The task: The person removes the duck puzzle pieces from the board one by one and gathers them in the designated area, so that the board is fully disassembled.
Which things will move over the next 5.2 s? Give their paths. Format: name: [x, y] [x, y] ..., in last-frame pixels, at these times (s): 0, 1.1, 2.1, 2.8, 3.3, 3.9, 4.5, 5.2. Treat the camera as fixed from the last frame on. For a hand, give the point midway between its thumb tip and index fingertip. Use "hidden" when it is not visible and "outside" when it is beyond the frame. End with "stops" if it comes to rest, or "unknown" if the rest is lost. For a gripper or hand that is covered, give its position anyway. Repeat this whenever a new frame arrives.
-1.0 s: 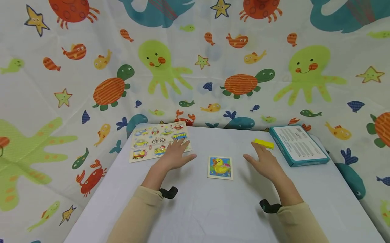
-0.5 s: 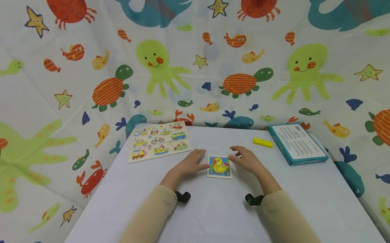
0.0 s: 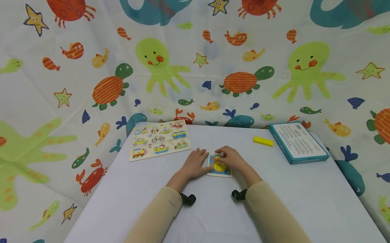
blue corner puzzle piece with orange beak: [213, 159] [212, 159] [213, 158] [222, 153] [239, 155] [247, 157] [248, 158] hidden
right hand: [212, 157] [209, 158] [210, 156] [220, 150] [239, 151] [246, 155] [246, 156] [234, 150]

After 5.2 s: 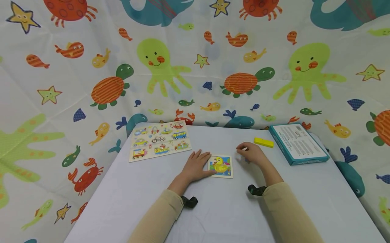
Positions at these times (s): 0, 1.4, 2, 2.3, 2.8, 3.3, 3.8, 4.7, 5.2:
yellow duck head puzzle piece: [220, 161] [219, 160] [219, 160] [219, 159] [220, 159] [219, 160] [219, 160] [240, 154] [258, 159]
right hand: [234, 151] [213, 160] [214, 159] [215, 157] [216, 157] [216, 157] [216, 156] [239, 151] [256, 155]

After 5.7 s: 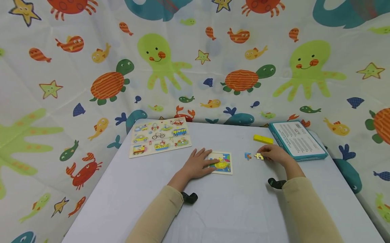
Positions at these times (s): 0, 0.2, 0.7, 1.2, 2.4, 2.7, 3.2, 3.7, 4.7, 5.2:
blue corner puzzle piece with pink patch: [227, 157] [227, 157] [227, 157] [227, 157] [227, 156] [227, 157] [227, 157] [226, 157] [226, 155] [234, 151]
right hand: [257, 153] [257, 154] [257, 154] [247, 149] [222, 158] [222, 159] [223, 157] [224, 157] [223, 154] [231, 147]

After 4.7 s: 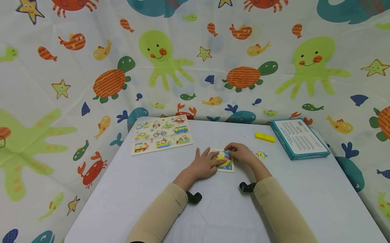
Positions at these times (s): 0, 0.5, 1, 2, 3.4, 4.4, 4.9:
blue corner puzzle piece with pink patch: [227, 153] [235, 149] [267, 148] [273, 155] hidden [274, 156] [274, 156]
right hand: [224, 152] [233, 145] [265, 145] [271, 153] [256, 148] [214, 156] [215, 158]

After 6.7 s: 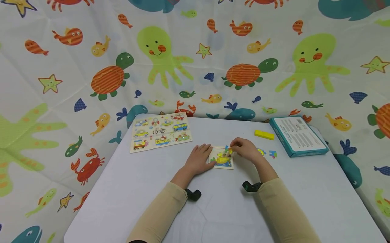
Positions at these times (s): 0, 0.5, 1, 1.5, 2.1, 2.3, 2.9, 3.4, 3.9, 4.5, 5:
blue and yellow duck chest puzzle piece: [228, 151] [249, 155] [250, 160] stops
yellow duck body puzzle piece: [222, 159] [222, 159] [222, 159] [222, 159] [222, 159] [222, 159] [222, 159] [222, 158] [221, 156] [222, 156] [240, 150]
right hand: [228, 148] [248, 152] [248, 157] [249, 157] [245, 153] [239, 151] [218, 153] [217, 155] [218, 154] [220, 150] [238, 146]

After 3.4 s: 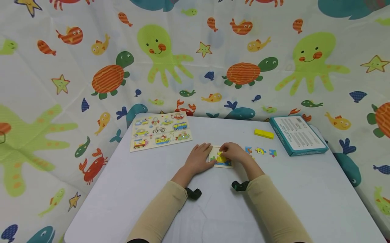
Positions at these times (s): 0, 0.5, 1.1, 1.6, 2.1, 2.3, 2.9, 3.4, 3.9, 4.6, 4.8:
yellow duck body puzzle piece: [222, 157] [221, 155] [222, 155] [240, 149] [262, 155] [263, 158] stops
right hand: [217, 154] [218, 153] [220, 149] [238, 145] [260, 149] [261, 153] [260, 155] [237, 149] [221, 154] stops

